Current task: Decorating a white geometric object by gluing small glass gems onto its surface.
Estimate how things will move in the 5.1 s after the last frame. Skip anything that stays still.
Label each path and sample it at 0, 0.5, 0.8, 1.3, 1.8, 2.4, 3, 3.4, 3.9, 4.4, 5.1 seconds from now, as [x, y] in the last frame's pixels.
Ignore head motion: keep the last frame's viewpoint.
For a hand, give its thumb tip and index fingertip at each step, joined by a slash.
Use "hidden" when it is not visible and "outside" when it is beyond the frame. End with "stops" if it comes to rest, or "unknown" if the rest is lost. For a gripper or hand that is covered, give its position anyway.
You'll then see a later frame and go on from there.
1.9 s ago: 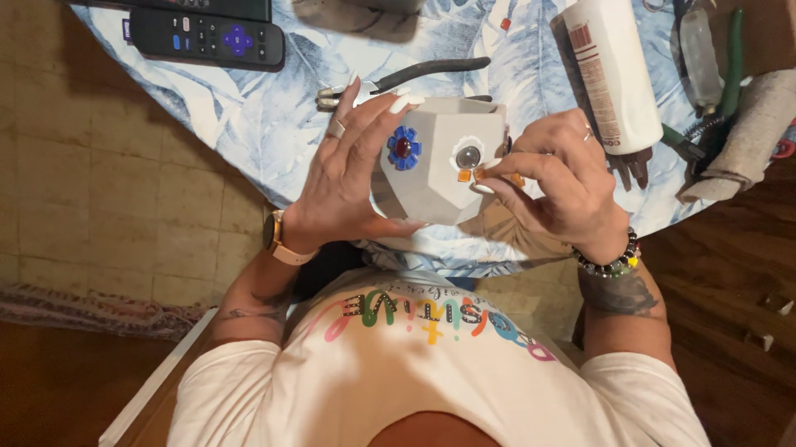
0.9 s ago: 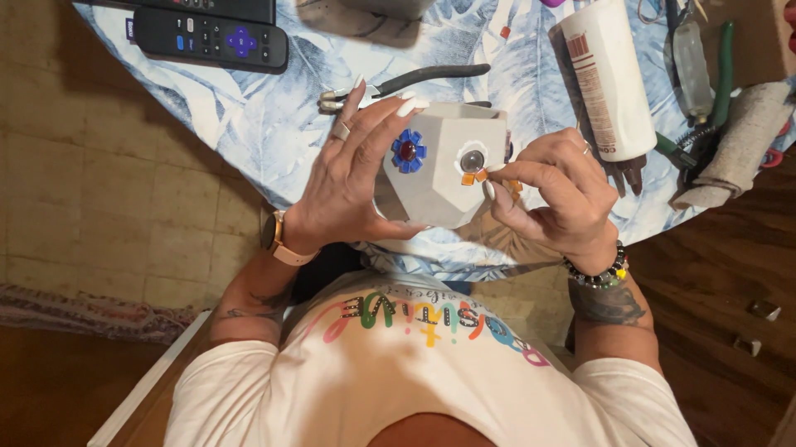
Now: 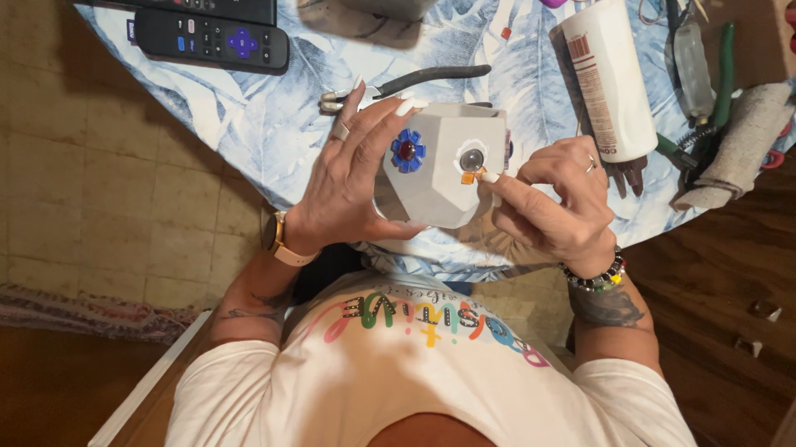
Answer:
small orange glass tile: hidden hidden [524, 195] [524, 196] [500, 183] [486, 164] [484, 163] [481, 164] [481, 162] [484, 161] [492, 163]
left hand: [439, 218]/[404, 113] [432, 239]/[404, 115] [441, 221]/[404, 114] [434, 218]/[399, 109] [431, 226]/[396, 115] [433, 225]/[402, 116] [437, 219]/[400, 120] [431, 227]/[399, 116] [427, 229]/[401, 114] [436, 218]/[397, 116] [438, 212]/[406, 116]
right hand: [498, 207]/[490, 175] [571, 173]/[560, 157] [539, 195]/[544, 182] [525, 196]/[533, 193] [505, 186]/[513, 173] [494, 168]/[505, 152] [517, 169]/[503, 163] [532, 178]/[506, 169] [511, 170]/[497, 166] [573, 164]/[559, 152] [517, 177]/[531, 176]

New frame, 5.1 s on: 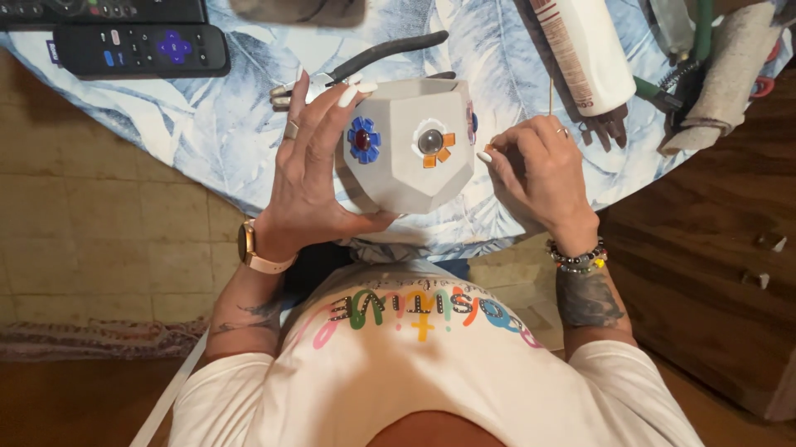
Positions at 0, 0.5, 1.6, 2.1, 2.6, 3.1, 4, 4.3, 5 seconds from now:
small orange glass tile: [489, 149] [505, 114] [441, 122] [442, 124] [442, 125] [438, 124] [439, 122] [441, 125] [446, 123]
small orange glass tile: [499, 147] [499, 147] [499, 147] [499, 147] [499, 147] [499, 147] [501, 133] [506, 112] [437, 118]
right hand: [489, 147]/[503, 145] [500, 113]/[515, 110] [450, 104]/[441, 102] [468, 101]/[450, 102] [470, 103]/[451, 104] [525, 106]/[521, 104] [507, 136]/[511, 126] [511, 111]/[512, 108] [487, 88]/[491, 80]

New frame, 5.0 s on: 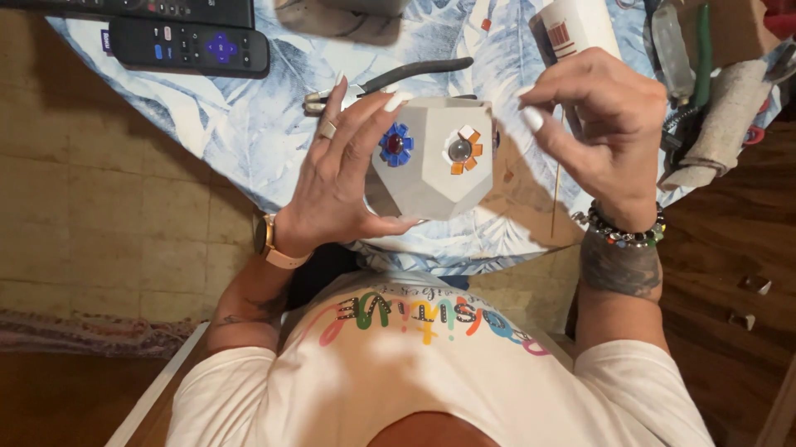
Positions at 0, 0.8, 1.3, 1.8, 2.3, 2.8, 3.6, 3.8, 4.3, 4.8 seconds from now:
small orange glass tile: [466, 132] [458, 124] [450, 124] [452, 124] [450, 125] [449, 125] [446, 125] [448, 126] [460, 131] [460, 131]
right hand: [524, 105]/[528, 97] [466, 124]/[465, 111] [457, 103]/[462, 105] [461, 96]/[467, 97] [456, 116]/[464, 113] [445, 107]/[460, 106] [470, 108]/[449, 114] [476, 111]/[451, 114] [562, 132]/[559, 135] [513, 173]/[524, 170]

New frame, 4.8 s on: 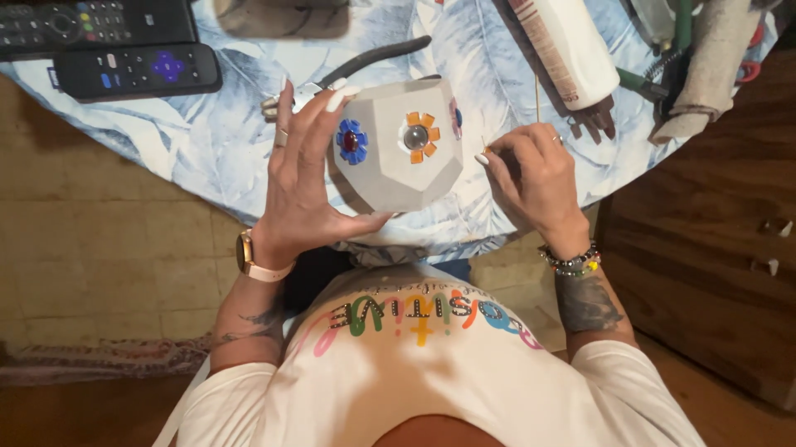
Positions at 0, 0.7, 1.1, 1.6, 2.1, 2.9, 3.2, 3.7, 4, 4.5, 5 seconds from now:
white geometric pot: [396, 144] [387, 151] [383, 151] stops
small orange glass tile: [486, 150] [462, 137] [398, 149] [386, 154] [382, 154] [383, 148] [381, 150] [379, 152] [380, 153] [386, 151] [392, 149]
left hand: [404, 203]/[334, 109] [402, 199]/[337, 107] [399, 202]/[333, 107] [398, 200]/[332, 103] [394, 200]/[330, 103] [395, 203]/[331, 106] [394, 204]/[330, 108] [395, 202]/[330, 107] [396, 202]/[333, 106] [397, 202]/[333, 106] [386, 214]/[331, 105]
right hand: [487, 152]/[498, 147] [468, 136]/[479, 126] [413, 139]/[409, 135] [402, 146]/[391, 140] [394, 144]/[386, 142] [422, 146]/[401, 136] [409, 143]/[389, 137] [413, 151]/[392, 144] [420, 158]/[395, 143] [419, 158]/[407, 148] [442, 148]/[433, 139]

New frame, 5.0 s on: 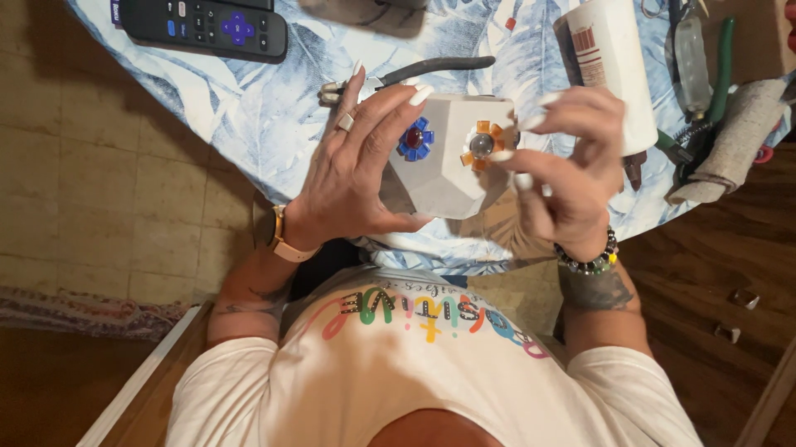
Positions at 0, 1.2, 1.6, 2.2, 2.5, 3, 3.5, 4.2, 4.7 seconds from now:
small orange glass tile: [491, 159] [493, 160] [492, 160] [491, 162] [492, 162] [491, 161] [485, 166] [484, 174] [483, 163]
small orange glass tile: hidden [500, 146] [500, 146] [499, 147] [500, 148] [499, 147] [492, 152] [493, 161] [490, 148]
small orange glass tile: [496, 130] [499, 132] [497, 132] [496, 134] [497, 134] [497, 133] [490, 139] [489, 146] [486, 134]
small orange glass tile: [483, 127] [485, 127] [485, 128] [482, 130] [485, 129] [483, 129] [476, 134] [476, 141] [473, 129]
left hand: [441, 220]/[417, 103] [444, 222]/[419, 107] [444, 221]/[419, 107] [446, 217]/[419, 108] [445, 214]/[419, 109] [446, 210]/[418, 106] [441, 210]/[404, 115] [438, 221]/[404, 123] [437, 220]/[399, 109]
right hand: [520, 168]/[508, 157] [471, 204]/[468, 177] [475, 201]/[470, 177] [504, 212]/[492, 188] [508, 203]/[495, 178] [509, 203]/[495, 177] [573, 186]/[595, 182] [567, 191]/[573, 188] [566, 190]/[589, 196]

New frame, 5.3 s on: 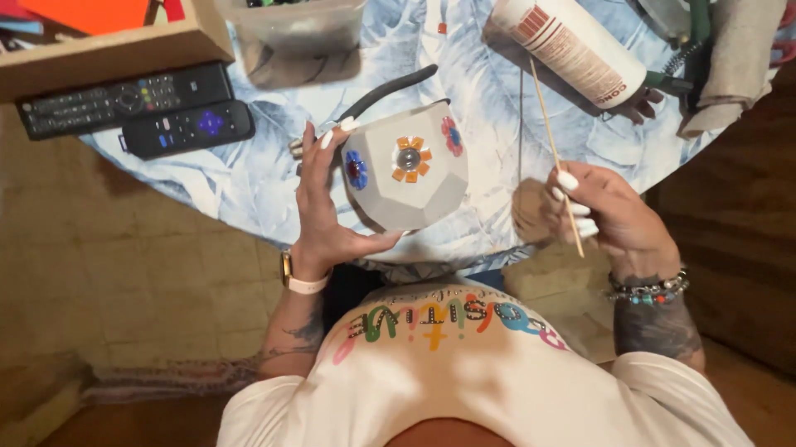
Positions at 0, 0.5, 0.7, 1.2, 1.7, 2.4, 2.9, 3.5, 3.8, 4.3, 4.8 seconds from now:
white geometric pot: [404, 166] [395, 179] [390, 177] [389, 175] [384, 175] [393, 182] [394, 185] [388, 179] stops
long wooden skewer: [556, 158] [561, 239] [551, 249] [557, 221] [543, 232] [712, 174] [577, 192] [559, 237] [536, 232] [534, 232] [548, 220]
white glue bottle: [568, 47] [550, 52] stops
left hand: [409, 224]/[331, 138] [409, 232]/[329, 147] [407, 226]/[329, 145] [405, 224]/[327, 145] [398, 233]/[329, 143] [410, 228]/[334, 151] [409, 230]/[329, 157] [406, 230]/[328, 147] stops
right hand: [557, 178]/[552, 193] [498, 227]/[505, 226] [500, 238]/[497, 220] [489, 206]/[471, 196] [477, 208]/[454, 192] [662, 223]/[698, 174] [581, 184]/[554, 188] [487, 220]/[464, 206] [461, 210]/[445, 199] [452, 203]/[438, 193] [480, 207]/[462, 202]

